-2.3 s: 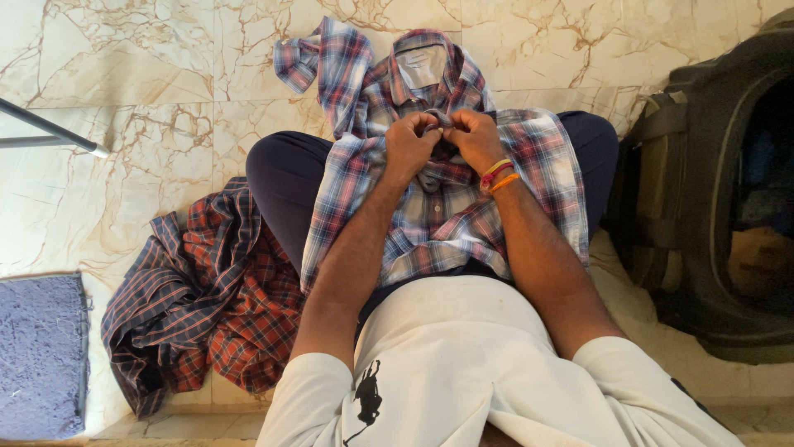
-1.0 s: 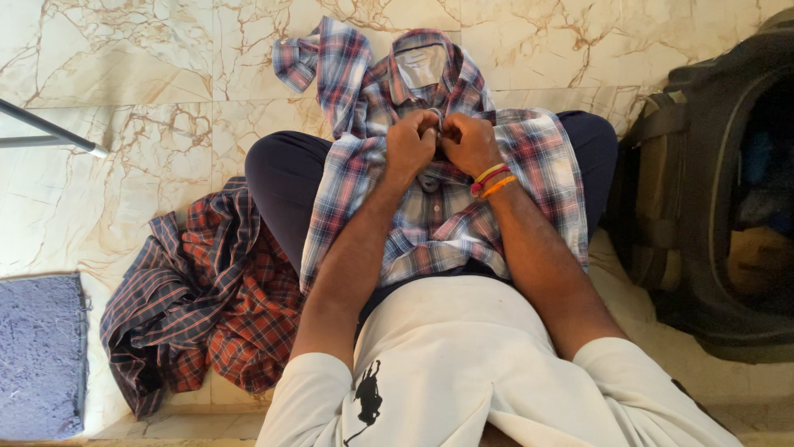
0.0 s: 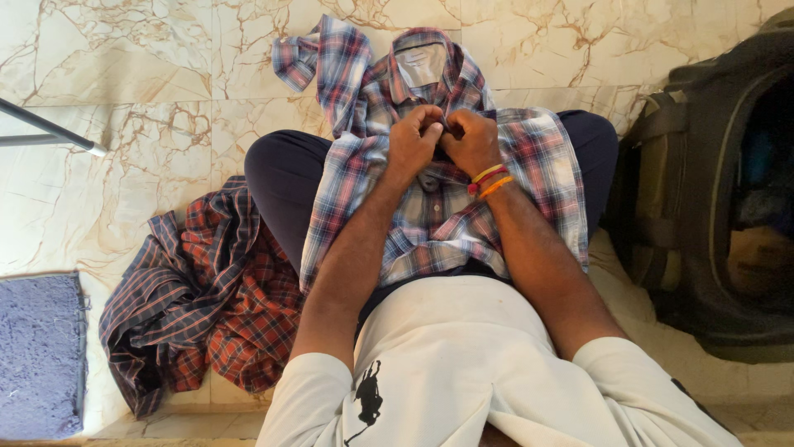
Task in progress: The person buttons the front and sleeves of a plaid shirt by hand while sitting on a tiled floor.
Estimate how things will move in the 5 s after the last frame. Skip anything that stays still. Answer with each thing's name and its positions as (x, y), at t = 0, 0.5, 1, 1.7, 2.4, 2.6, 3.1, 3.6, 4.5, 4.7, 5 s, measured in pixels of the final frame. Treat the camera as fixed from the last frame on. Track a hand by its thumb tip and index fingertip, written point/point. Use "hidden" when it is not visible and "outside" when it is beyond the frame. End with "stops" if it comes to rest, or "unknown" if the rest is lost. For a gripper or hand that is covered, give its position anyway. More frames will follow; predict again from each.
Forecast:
left hand: (437, 125)/(438, 111) (441, 124)/(437, 115) (445, 120)/(438, 130) (445, 121)/(438, 130) (438, 125)/(434, 125) (436, 127)/(434, 124) (433, 131)/(431, 122) (435, 135)/(434, 120) (439, 134)/(435, 129) stops

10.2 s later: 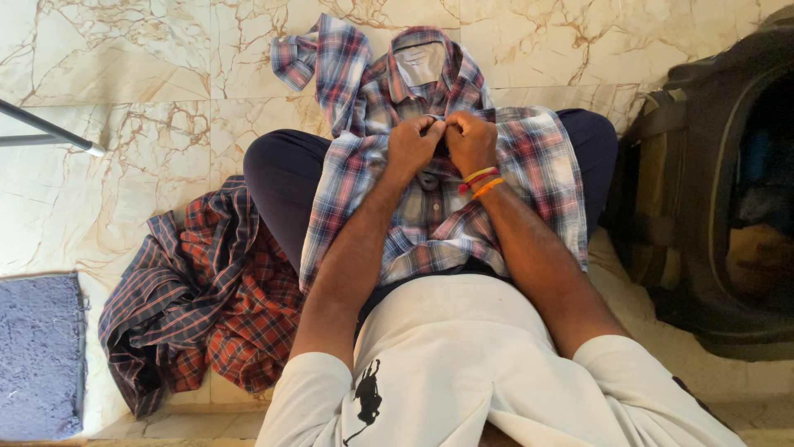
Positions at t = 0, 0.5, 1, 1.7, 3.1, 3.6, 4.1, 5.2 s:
left hand: (442, 122)/(439, 124) (441, 115)/(438, 130) (434, 120)/(427, 130) (434, 125)/(426, 127) (434, 118)/(429, 124) (428, 107)/(432, 122) (437, 116)/(417, 103) (429, 117)/(426, 107)
right hand: (451, 122)/(448, 119) (444, 124)/(446, 127) (449, 125)/(442, 121) (442, 129)/(442, 124) (441, 133)/(443, 119) (440, 135)/(442, 117) (475, 101)/(469, 107) (474, 101)/(469, 99)

